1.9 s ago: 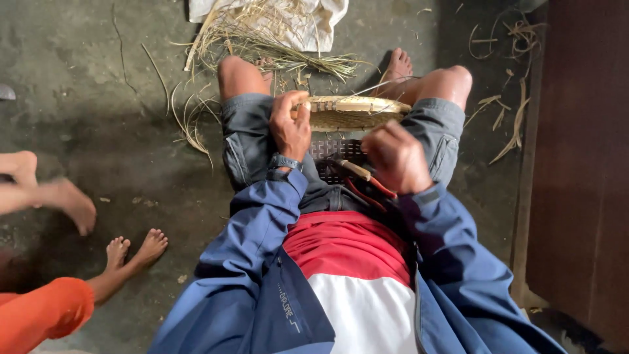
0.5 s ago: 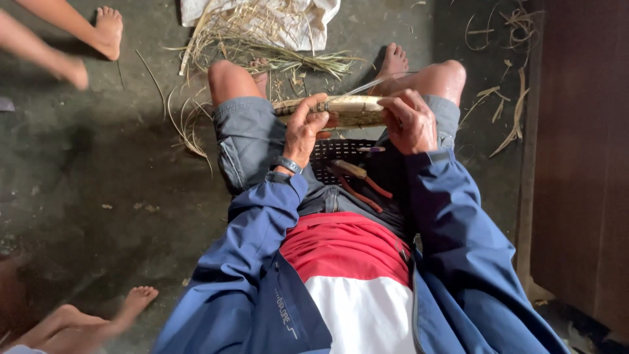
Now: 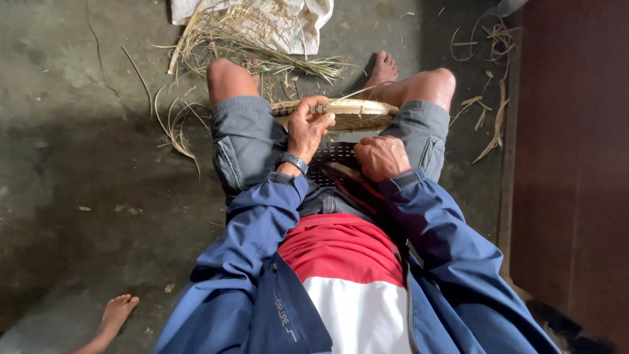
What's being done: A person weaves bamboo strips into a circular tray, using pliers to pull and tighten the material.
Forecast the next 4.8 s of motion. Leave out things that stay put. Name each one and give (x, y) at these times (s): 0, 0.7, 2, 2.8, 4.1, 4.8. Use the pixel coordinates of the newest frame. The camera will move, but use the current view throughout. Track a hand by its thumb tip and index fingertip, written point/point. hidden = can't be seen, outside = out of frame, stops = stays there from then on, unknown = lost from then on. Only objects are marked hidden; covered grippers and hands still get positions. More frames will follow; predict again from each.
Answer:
round woven bamboo tray: (339, 113) (327, 109) (319, 108) (325, 106) (322, 109) (323, 113)
small slim metal tool: (370, 131) (369, 100) (328, 100) (336, 85) (339, 88) (338, 82)
left hand: (333, 115)/(326, 100) (316, 105)/(321, 111) (314, 103)/(325, 112) (312, 101)/(311, 120) (314, 101)/(320, 123) (314, 100)/(324, 113)
right hand: (356, 155)/(366, 158) (388, 106)/(379, 98) (344, 83)/(342, 96) (344, 65)/(343, 66) (345, 78)/(348, 82) (339, 71)/(338, 74)

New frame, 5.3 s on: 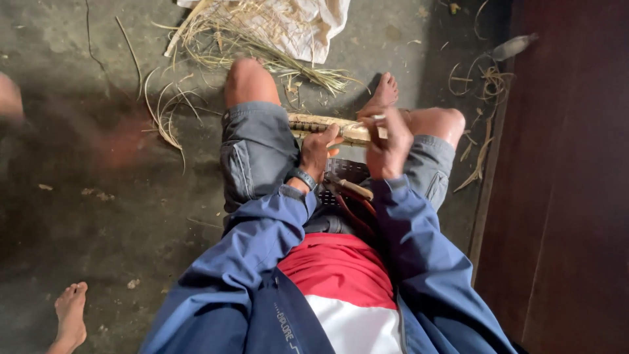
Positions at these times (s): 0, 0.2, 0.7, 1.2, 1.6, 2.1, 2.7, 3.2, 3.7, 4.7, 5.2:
round woven bamboo tray: (334, 129) (345, 121) (354, 135) (355, 137) (358, 146) (351, 141) (361, 147) (353, 145) (345, 142) stops
thin bamboo lacing strip: (375, 117) (375, 117) (375, 117) (375, 117) (375, 117) (357, 116) (467, 111) (516, 110) (393, 130) (388, 121) (361, 108)
small slim metal tool: (377, 126) (437, 93) (366, 170) (352, 187) (354, 187) (357, 187) stops
left hand: (338, 125)/(338, 131) (336, 119)/(342, 123) (337, 128)/(334, 132) (340, 125)/(342, 124) (339, 134)/(347, 125) (346, 129)/(356, 117) (358, 138)/(357, 137) (354, 150)/(352, 146) (348, 156)/(348, 154) (350, 156)/(352, 153) (351, 154)/(353, 151)
right hand: (367, 114)/(365, 119) (417, 79)/(419, 85) (368, 174)/(365, 169) (360, 184)/(360, 183) (364, 188)/(363, 180) (372, 123)/(371, 117) (606, 102)/(585, 103) outside (365, 126)/(365, 121) (354, 130)/(356, 127) (351, 130)/(353, 130)

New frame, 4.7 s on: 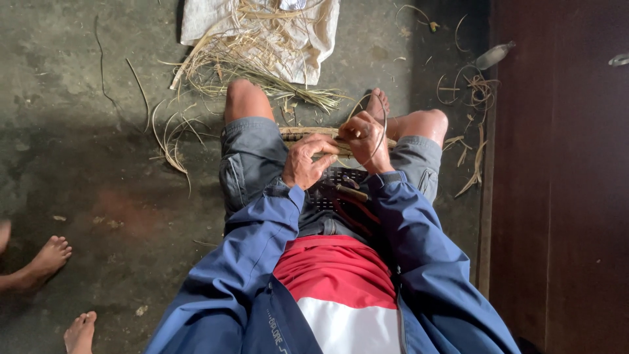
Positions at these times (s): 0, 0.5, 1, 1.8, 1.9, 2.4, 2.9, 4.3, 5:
thin bamboo lacing strip: (374, 123) (348, 112) (342, 115) (335, 133) (336, 142) (349, 179) (336, 167) (348, 209) (351, 169)
left hand: (338, 153)/(339, 150) (339, 152)/(340, 149) (332, 141)/(333, 137) (335, 140)/(337, 136) (335, 140)/(337, 137) (335, 142)/(337, 137) (331, 142)/(338, 138) (330, 144)/(342, 122) (337, 150)/(343, 140)
right hand: (341, 131)/(343, 128) (338, 132)/(341, 132) (350, 137)/(347, 135) (336, 158)/(336, 159) (346, 164)/(345, 168) (367, 274)/(373, 282) (367, 179)/(373, 170) (360, 262)/(354, 279) (422, 208)/(446, 176)

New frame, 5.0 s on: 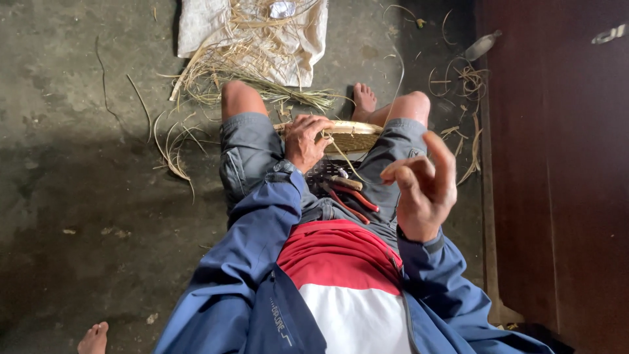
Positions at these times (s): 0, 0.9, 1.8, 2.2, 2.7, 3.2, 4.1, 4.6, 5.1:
round woven bamboo tray: (334, 135) (330, 134) (329, 134) (330, 129) (328, 122) (330, 121) (330, 126) stops
thin bamboo lacing strip: (344, 157) (342, 122) (338, 133) (350, 121) (351, 120) (366, 115) (352, 131) stops
knife with flat wooden handle: hidden hidden hidden hidden hidden hidden (206, 208) (288, 169) (309, 181)
left hand: (329, 139)/(333, 128) (331, 137)/(329, 140) (327, 133)/(329, 130) (307, 151)/(308, 139) (141, 304)/(152, 294) unknown
right hand: (403, 170)/(423, 138) (336, 99)/(337, 96) (324, 125)/(328, 124) (348, 112)/(336, 109) (333, 104)/(332, 105) (353, 87)/(346, 100) (336, 107)/(338, 114) stops

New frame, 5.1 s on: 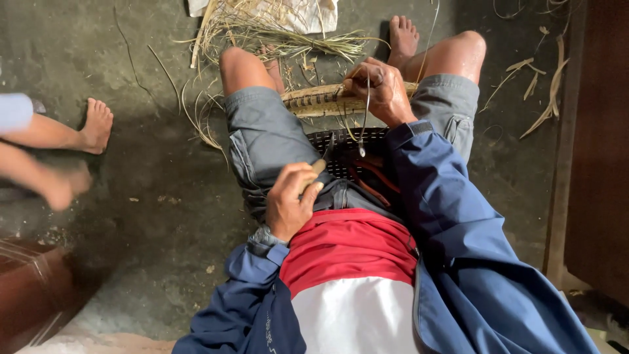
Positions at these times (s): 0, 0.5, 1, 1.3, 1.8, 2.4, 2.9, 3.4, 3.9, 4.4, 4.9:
round woven bamboo tray: (341, 100) (342, 100) (343, 99) (343, 99) (344, 99) (350, 92) (354, 90) (345, 97) (335, 99) stops
thin bamboo lacing strip: (367, 106) (365, 104) (367, 106) (368, 103) (368, 106) (371, 103) (373, 103) (371, 113) (365, 113) (362, 114) (355, 114)
awl with round wooden handle: hidden hidden hidden (374, 167) (391, 175) (284, 54) (305, 52) (333, 115) stops
knife with flat wooden handle: (316, 168) (315, 173) (315, 180) stops
left hand: (318, 180)/(313, 177) (320, 180)/(305, 183) (343, 175)/(339, 171) (371, 173)/(378, 166) (382, 179)/(395, 173) (286, 57)/(281, 42) (311, 50)/(315, 47) (337, 111)/(336, 107) (342, 108)/(341, 102) (338, 112)/(340, 104) (342, 116)/(344, 109)

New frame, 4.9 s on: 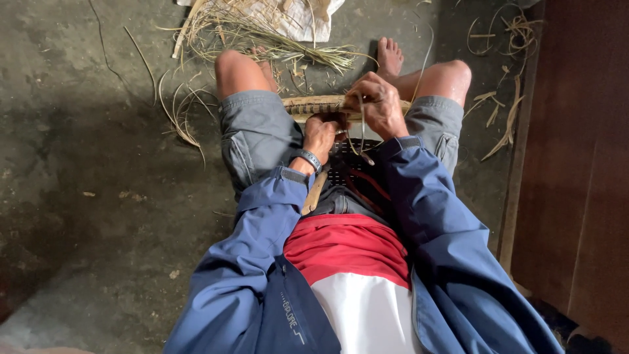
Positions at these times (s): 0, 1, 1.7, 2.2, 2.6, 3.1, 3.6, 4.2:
round woven bamboo tray: (341, 108) (351, 112) stops
thin bamboo lacing strip: (362, 123) (346, 115) (350, 118) (354, 128) (350, 138) (353, 127) (351, 130) (347, 141)
left hand: (343, 124)/(346, 118) (340, 127)/(345, 126) (341, 122)/(344, 127) (346, 144)/(345, 149) (349, 139)/(349, 131) (351, 132)/(350, 128) (346, 144)/(345, 143) (347, 158)/(355, 148)
right hand: (347, 98)/(350, 97) (349, 134)/(347, 131) (353, 131)/(355, 129) (360, 123)/(354, 130) (358, 126)/(355, 118) (354, 131)/(355, 117) (362, 108)/(366, 106) (361, 108)/(365, 100)

